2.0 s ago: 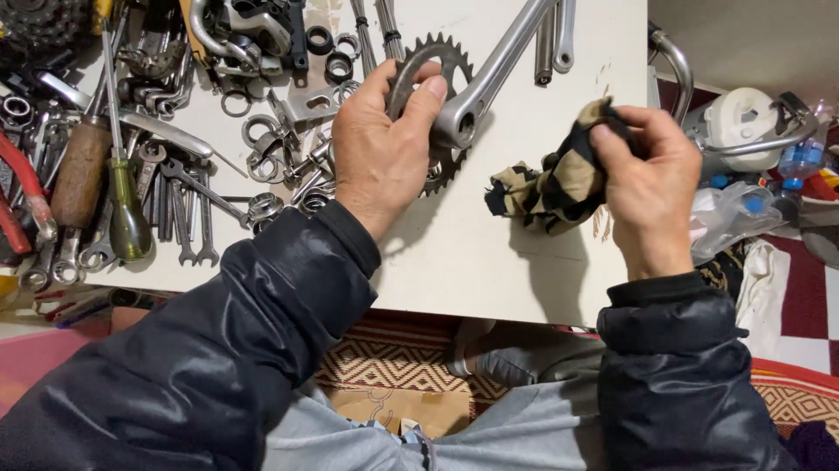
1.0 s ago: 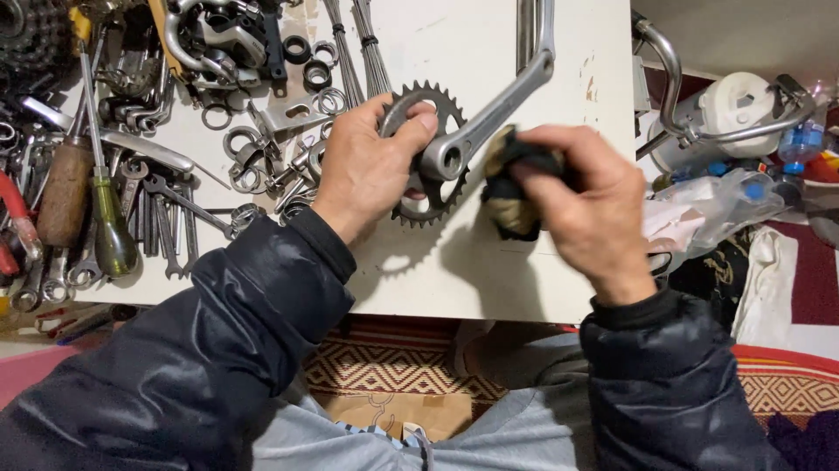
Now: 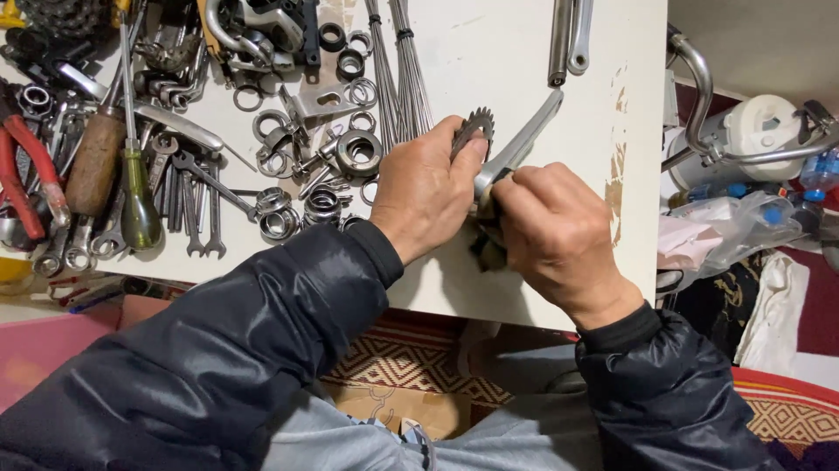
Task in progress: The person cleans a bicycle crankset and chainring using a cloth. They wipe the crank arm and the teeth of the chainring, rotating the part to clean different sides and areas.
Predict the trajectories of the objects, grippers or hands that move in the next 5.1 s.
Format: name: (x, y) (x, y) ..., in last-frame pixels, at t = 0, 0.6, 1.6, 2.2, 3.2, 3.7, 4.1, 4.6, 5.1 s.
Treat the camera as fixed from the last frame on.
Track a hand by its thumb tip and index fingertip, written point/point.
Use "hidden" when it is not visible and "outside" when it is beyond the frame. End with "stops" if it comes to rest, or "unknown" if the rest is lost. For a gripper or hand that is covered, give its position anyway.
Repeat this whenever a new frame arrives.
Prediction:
silver crankset with chainring: (488, 174) (479, 162) (512, 148) (506, 141) (546, 158) (550, 183) (548, 176) (546, 164) (548, 166)
black and beige striped cloth: (492, 229) (507, 204) (522, 196) (515, 196) (584, 173) (597, 184) (594, 181) stops
left hand: (478, 142)/(476, 155) (458, 118)/(477, 150) (498, 145)/(500, 182) (492, 133)/(496, 179) (495, 121)/(525, 121) (503, 144)/(532, 141) (499, 135)/(526, 140) (493, 123)/(525, 132) (496, 130)/(526, 135)
right hand: (514, 187)/(488, 189) (519, 195)/(517, 169) (498, 179)/(522, 156) (494, 175)/(505, 156) (568, 173)/(605, 97) (580, 183)/(602, 111) (572, 188)/(600, 117) (579, 188)/(600, 118) (580, 171)/(599, 124)

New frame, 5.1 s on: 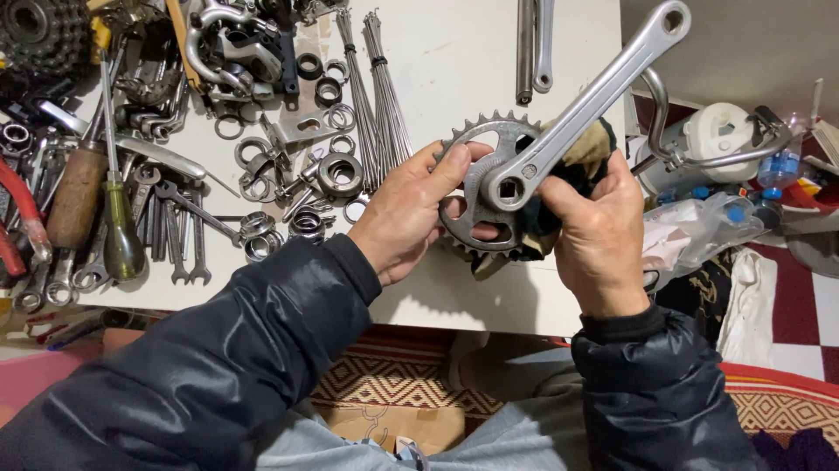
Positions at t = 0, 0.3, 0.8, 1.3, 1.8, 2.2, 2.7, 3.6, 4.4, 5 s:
silver crankset with chainring: (513, 181) (512, 179) (513, 182) (524, 195) (513, 186) (503, 175) (482, 170) (480, 170) (485, 176) (499, 158)
black and beige striped cloth: (557, 187) (565, 182) (574, 171) (582, 180) (580, 178) (572, 179) (525, 208) (512, 226) (503, 238) (518, 217)
left hand: (460, 149)/(491, 152) (460, 145)/(490, 149) (461, 146)/(495, 154) (475, 156)/(503, 166) (466, 144)/(496, 155) (449, 137)/(483, 153) (433, 121)/(460, 144) (431, 120)/(457, 145) (438, 129)/(461, 153) (446, 143)/(477, 135)
right hand: (542, 183)/(556, 140) (549, 176)/(559, 145) (561, 156)/(568, 143) (570, 161)/(576, 145) (568, 174)/(577, 144) (586, 154)/(606, 129) (549, 171)/(560, 134) (502, 195)/(523, 159) (519, 186)/(518, 167) (533, 187)/(536, 153)

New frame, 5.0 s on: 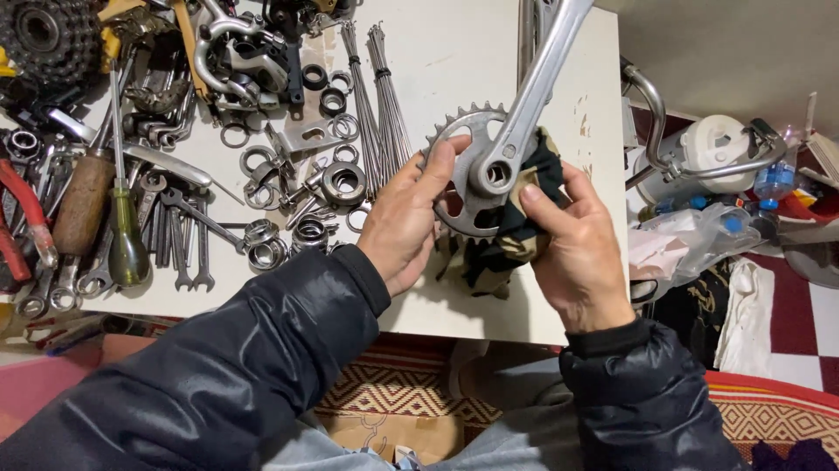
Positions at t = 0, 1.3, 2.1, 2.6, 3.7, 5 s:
silver crankset with chainring: (496, 165) (518, 268) (490, 134) (488, 135) (479, 138) (480, 139)
black and beige striped cloth: (514, 222) (542, 216) (540, 211) (498, 189) (485, 206) (483, 211)
left hand: (444, 149)/(474, 142) (481, 289)/(475, 224) (465, 169)/(462, 187) (472, 166)/(456, 185) (467, 163)/(456, 189) (463, 162)/(453, 189)
right hand: (529, 193)/(532, 159) (540, 228)/(530, 191) (558, 179)/(574, 147) (492, 187)/(487, 171) (476, 200)/(473, 186) (473, 205)/(472, 187)

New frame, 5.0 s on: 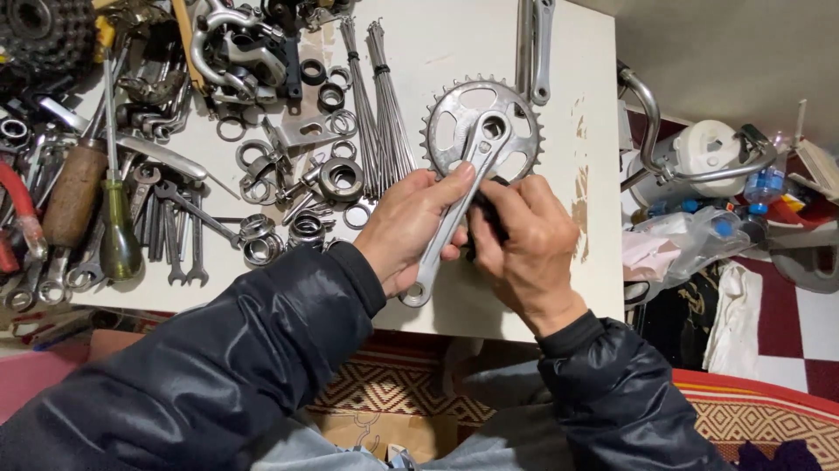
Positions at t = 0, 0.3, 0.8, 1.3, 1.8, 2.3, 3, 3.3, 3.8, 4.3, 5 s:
silver crankset with chainring: (486, 140) (494, 134) (476, 120) (484, 127) (478, 128) (480, 122) (483, 137) (481, 137) (500, 135) (519, 162) (537, 193)
black and beige striped cloth: (488, 212) (495, 210) (505, 211) (492, 208) (486, 197) (539, 215) (511, 209) (497, 211) (557, 200) (584, 173) (607, 156)
left hand: (470, 163)/(458, 189) (475, 162)/(462, 187) (461, 151)/(454, 182) (469, 155)/(456, 184) (466, 156)/(454, 184) (468, 154)/(455, 182) (478, 163)/(458, 187) (475, 163)/(456, 188) (484, 175)/(472, 192) (497, 200)/(485, 209) (509, 228)/(494, 228)
right hand: (477, 205)/(477, 188) (495, 186)/(491, 171) (503, 186)/(517, 163) (492, 193)/(481, 181) (486, 200)/(479, 190) (563, 158)/(564, 146) (525, 170)/(526, 159) (497, 195)/(503, 186) (605, 139)/(608, 133) (619, 125)/(627, 111) (638, 125)/(624, 119)

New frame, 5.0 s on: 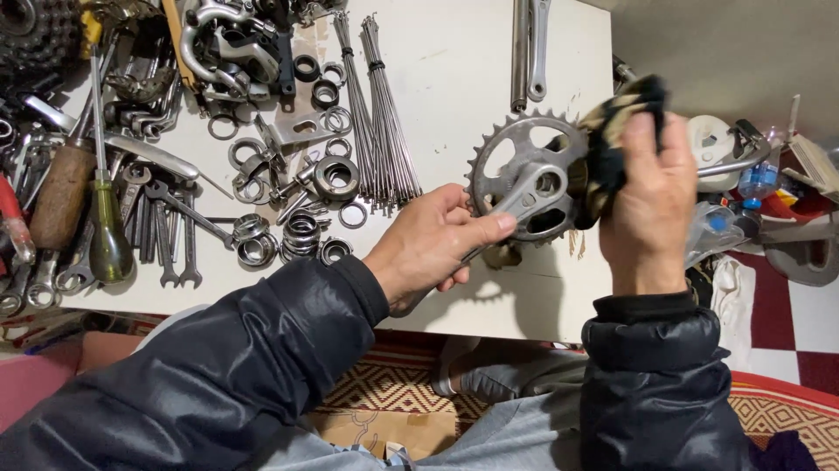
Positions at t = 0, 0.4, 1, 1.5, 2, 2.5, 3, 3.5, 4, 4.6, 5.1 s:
silver crankset with chainring: (534, 190) (539, 200) (539, 226) (540, 234) (523, 234) (518, 238) (504, 272) (484, 274) (495, 256) (482, 257) (525, 120)
black and beige striped cloth: (606, 150) (605, 161) (589, 154) (569, 166) (538, 184) (604, 163) (493, 219) (481, 234) (517, 217) (501, 220) (587, 180)
left hand: (505, 227)/(489, 226) (511, 230)/(485, 235) (505, 256)/(485, 242) (504, 260)/(486, 247) (491, 256)/(471, 239) (487, 270)/(472, 240) (482, 281)/(454, 263) (473, 287)/(444, 255) (467, 259)/(420, 219) (461, 261)/(429, 221) (459, 139)/(442, 209)
right hand: (638, 119)/(623, 112) (621, 122)/(616, 125) (580, 135)/(590, 125) (542, 155)/(553, 137) (523, 178)/(526, 153) (661, 123)/(657, 110) (493, 215)/(484, 201) (475, 236)/(468, 215) (495, 212)/(496, 195) (479, 210)/(486, 193) (698, 141)/(667, 134)

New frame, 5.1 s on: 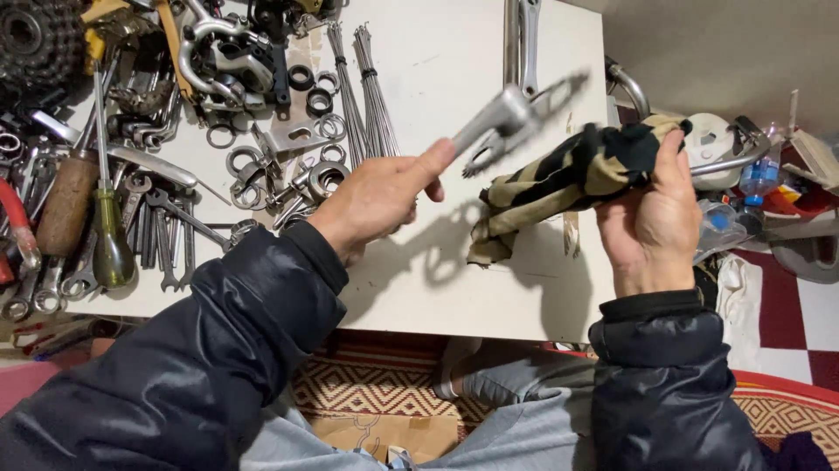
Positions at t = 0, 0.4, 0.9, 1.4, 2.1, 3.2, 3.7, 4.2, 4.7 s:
silver crankset with chainring: (509, 120) (526, 138) (479, 165) (442, 140) (439, 157) (422, 163) (424, 163) (436, 160) (431, 161)
black and beige striped cloth: (577, 177) (566, 185) (533, 199) (533, 183) (450, 187) (457, 187) (437, 196) (425, 198) (450, 207)
left hand: (446, 141)/(435, 209) (450, 164)/(459, 236) (431, 115)/(482, 189) (364, 91)/(441, 142) (392, 111)/(437, 160) (380, 99)/(430, 138) (390, 118)/(444, 162) (385, 100)/(428, 142) (398, 110)/(457, 162)
right hand: (682, 133)/(653, 128) (609, 124)/(602, 123) (544, 147)/(553, 137) (582, 144)/(603, 127) (456, 175)/(455, 143) (453, 157)/(459, 126) (435, 176)/(437, 155) (421, 196)/(418, 183) (442, 175)/(439, 159)

